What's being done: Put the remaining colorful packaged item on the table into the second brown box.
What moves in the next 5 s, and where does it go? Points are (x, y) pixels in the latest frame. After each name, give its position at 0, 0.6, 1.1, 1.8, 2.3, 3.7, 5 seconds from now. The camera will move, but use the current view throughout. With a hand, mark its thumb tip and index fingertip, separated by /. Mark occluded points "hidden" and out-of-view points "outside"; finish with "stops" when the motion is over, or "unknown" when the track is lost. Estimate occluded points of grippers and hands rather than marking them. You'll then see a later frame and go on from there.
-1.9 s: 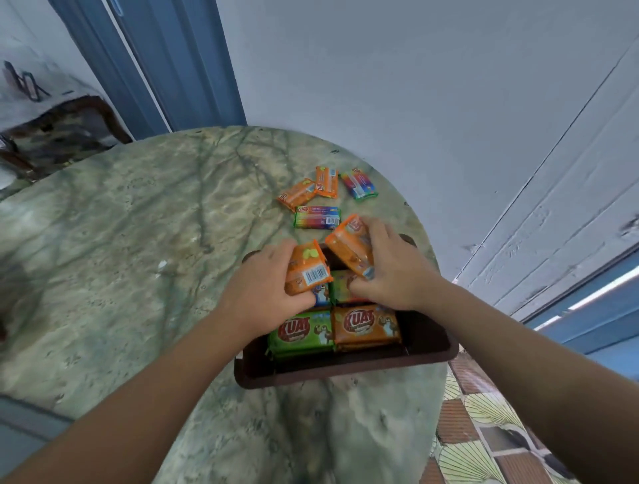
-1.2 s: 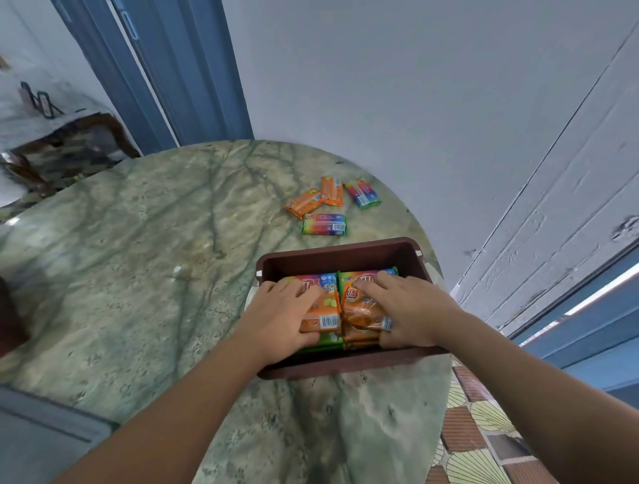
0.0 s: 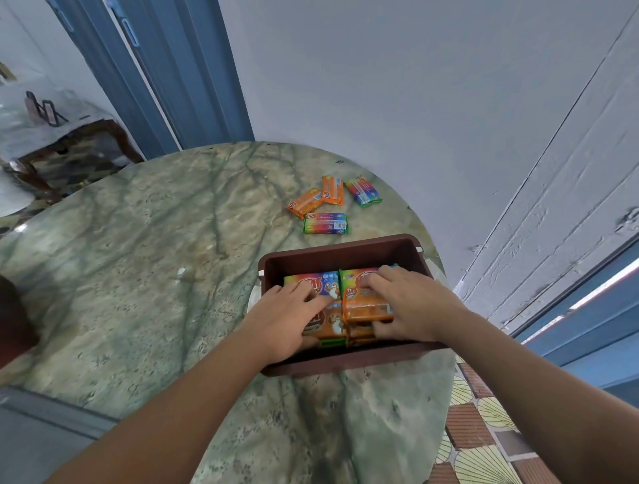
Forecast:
orange snack packet: (323, 321) (324, 320) (324, 320) (317, 298) stops
orange snack packet: (366, 304) (370, 307) (369, 308) (372, 289) stops
rainbow snack packet: (326, 224) (326, 224) (326, 224) (326, 224) (326, 224) (334, 223) (316, 237)
rainbow snack packet: (363, 191) (363, 191) (363, 191) (363, 191) (363, 191) (362, 186) (358, 208)
brown plastic box of snack packets: (349, 307) (349, 307) (349, 307) (349, 307) (349, 299) (350, 273) (350, 273)
left hand: (324, 336)/(333, 288) (330, 335)/(330, 298) (327, 336)/(329, 299) (322, 288)/(278, 247) (278, 271)/(268, 245) (329, 226)/(328, 206) (328, 253)/(308, 223)
right hand: (369, 324)/(362, 284) (369, 289)/(351, 274) (370, 328)/(361, 283) (378, 282)/(375, 254) (390, 269)/(403, 223) (363, 202)/(357, 183) (362, 232)/(365, 187)

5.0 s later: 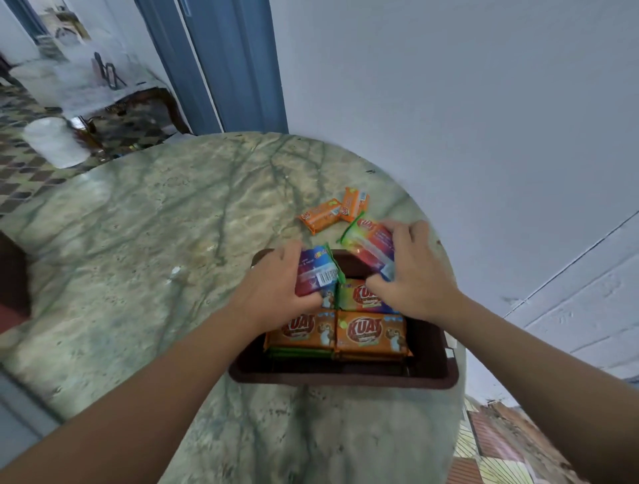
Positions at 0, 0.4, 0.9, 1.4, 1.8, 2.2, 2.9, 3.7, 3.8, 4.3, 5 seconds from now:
rainbow snack packet: (316, 269) (315, 286) (315, 284) (318, 290) (317, 290) (319, 290) (319, 289) (303, 285) stops
rainbow snack packet: (370, 245) (361, 293) (360, 292) (362, 292) (363, 289) (362, 292) (361, 293) (365, 289) stops
orange snack packet: (321, 216) (321, 216) (321, 216) (321, 216) (321, 216) (321, 216) (321, 216) (329, 211) (331, 213) (331, 224) (300, 218)
left hand: (322, 296)/(306, 255) (320, 307)/(312, 260) (307, 273)/(310, 262) (322, 309)/(322, 274) (312, 304)/(320, 284) (313, 304)/(320, 284) (321, 303)/(321, 281) (328, 221)/(320, 211) (327, 225)/(321, 205) (328, 238)/(315, 215) (309, 243)/(282, 208)
right hand: (367, 278)/(382, 223) (359, 318)/(360, 264) (356, 304)/(358, 263) (360, 304)/(360, 269) (372, 275)/(365, 264) (354, 311)/(357, 265) (355, 297)/(357, 264) (350, 221)/(344, 200) (349, 222)/(343, 199) (349, 223)/(361, 210) (332, 226)/(353, 192)

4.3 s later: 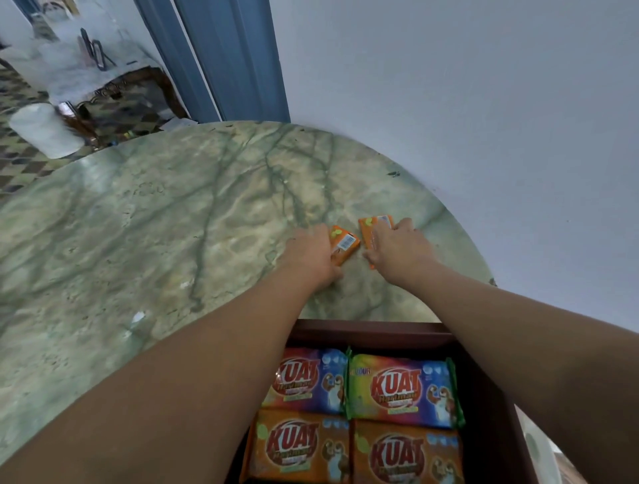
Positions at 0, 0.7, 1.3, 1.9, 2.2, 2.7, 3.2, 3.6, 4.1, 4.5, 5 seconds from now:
orange snack packet: (341, 245) (291, 274) (325, 442) (320, 458) (313, 463) (312, 464) (310, 467) (309, 469) (309, 468) (307, 478) (300, 454)
orange snack packet: (374, 230) (366, 259) outside (403, 481) (388, 472) outside outside outside outside outside outside
brown plastic box of snack packets: (377, 417) (377, 417) (377, 417) (377, 417) (377, 417) (377, 417) (377, 417) (377, 417) (377, 417) (377, 417) (360, 413)
left hand: (338, 271)/(321, 238) (308, 320)/(267, 258) (320, 477)/(315, 416) (326, 482)/(315, 397) outside/(324, 409) outside/(324, 413) outside/(325, 409) outside/(324, 408) outside/(324, 406) outside/(324, 408) (263, 376)/(221, 337)
right hand: (367, 251)/(382, 232) (345, 287)/(378, 228) outside/(398, 405) outside/(394, 392) (406, 473)/(387, 409) outside/(378, 396) (385, 483)/(427, 448) outside/(388, 403) outside/(397, 415) outside/(398, 414) (471, 406)/(518, 381)

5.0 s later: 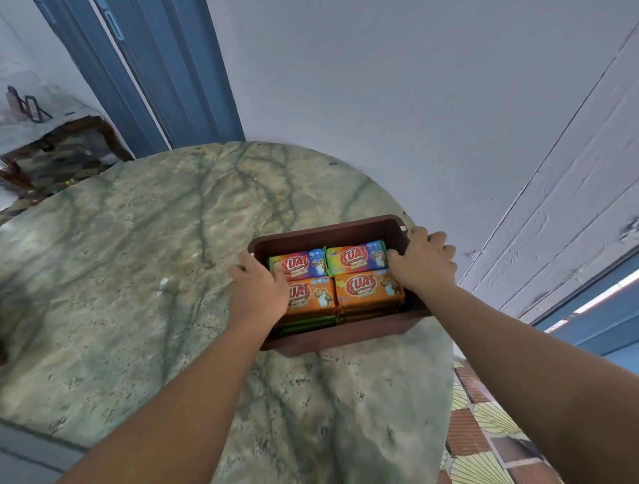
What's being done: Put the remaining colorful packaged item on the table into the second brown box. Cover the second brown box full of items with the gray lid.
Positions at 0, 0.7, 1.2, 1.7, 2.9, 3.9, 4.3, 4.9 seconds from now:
rainbow snack packet: (299, 264) (295, 268) (233, 323) (146, 386) outside outside outside hidden
rainbow snack packet: (356, 257) (356, 258) (300, 301) (209, 383) outside outside outside hidden
orange snack packet: (308, 296) (302, 299) (241, 362) (142, 441) outside outside outside hidden
orange snack packet: (367, 288) (370, 288) (315, 339) (208, 442) outside outside outside hidden
brown plastic box of snack packets: (337, 286) (337, 286) (279, 338) (190, 422) outside stops
gray plastic lid: (30, 457) (30, 457) (30, 457) (30, 457) outside outside outside outside
left hand: (277, 263)/(244, 253) (257, 270)/(245, 268) (187, 337)/(173, 338) (84, 403)/(70, 404) outside outside outside outside
right hand: (392, 251)/(413, 237) (391, 253)/(397, 241) (343, 290)/(337, 275) (276, 362)/(274, 349) outside/(42, 454) outside outside (111, 454)/(211, 414)

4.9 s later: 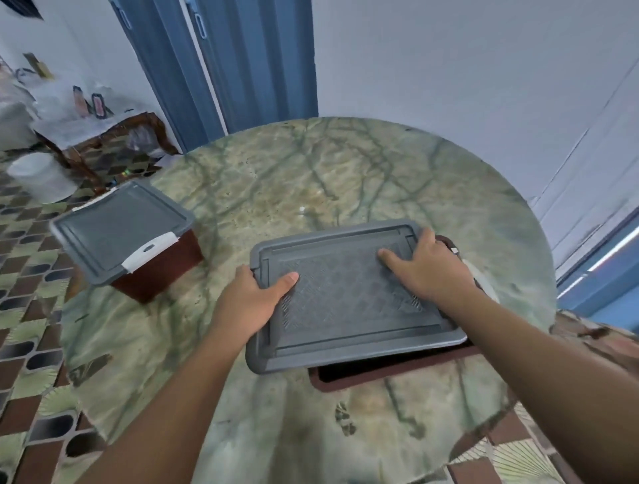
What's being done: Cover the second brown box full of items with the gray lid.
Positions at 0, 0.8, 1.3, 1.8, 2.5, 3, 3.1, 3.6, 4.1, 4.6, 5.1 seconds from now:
brown plastic box of snack packets: (391, 367) (391, 367) (391, 367) (391, 367) (391, 367) (391, 367) (391, 367) (375, 371) (347, 355) (344, 340) (347, 260)
gray plastic lid: (349, 295) (381, 309) (365, 309) (363, 308) (365, 306) (366, 306) (364, 306) (368, 309) (346, 275) (347, 265) (353, 205)
left hand: (298, 271)/(266, 282) (345, 294)/(300, 303) (328, 284)/(303, 298) (310, 295)/(280, 275) (309, 293)/(280, 275) (309, 294)/(279, 275) (310, 296)/(281, 280) (354, 244)/(334, 253) (290, 263)/(285, 288) (292, 251)/(291, 273) (308, 191)/(305, 210)
right hand: (379, 248)/(420, 242) (427, 262)/(452, 244) (416, 268)/(445, 260) (408, 269)/(446, 257) (419, 281)/(452, 278) (439, 274)/(439, 293) (440, 274)/(435, 290) (437, 266)/(443, 280) (391, 265)/(402, 277) (395, 251)/(399, 267) (392, 193)/(396, 206)

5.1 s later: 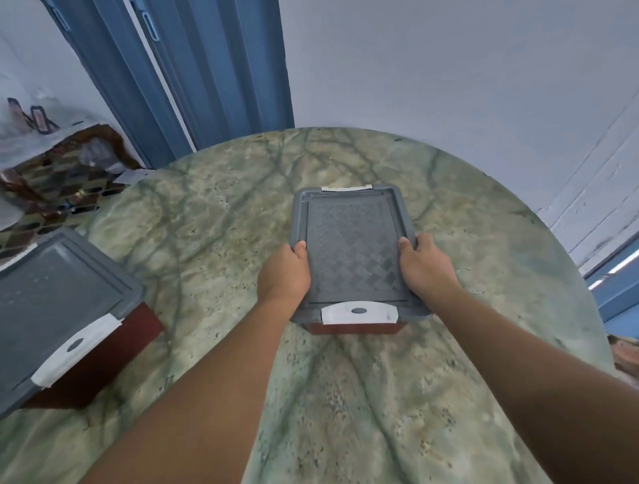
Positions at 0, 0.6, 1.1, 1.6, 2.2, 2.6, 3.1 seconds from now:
brown plastic box of snack packets: (354, 327) (354, 283) (331, 281) stops
gray plastic lid: (353, 250) (352, 215) stops
closed brown box with gray lid and white latches: (58, 321) (58, 321) (58, 321) (57, 311) (86, 303) (177, 306) (208, 280)
left hand: (296, 238)/(294, 261) (303, 205)/(289, 220) (143, 254)/(104, 248) outside outside/(1, 359) (99, 333)/(98, 349) (136, 290)/(136, 312)
right hand: (405, 235)/(408, 249) (399, 206)/(410, 212) (249, 235)/(252, 222) (108, 276)/(138, 269) (136, 283)/(160, 290) (227, 312)/(240, 324) (252, 292)/(255, 310)

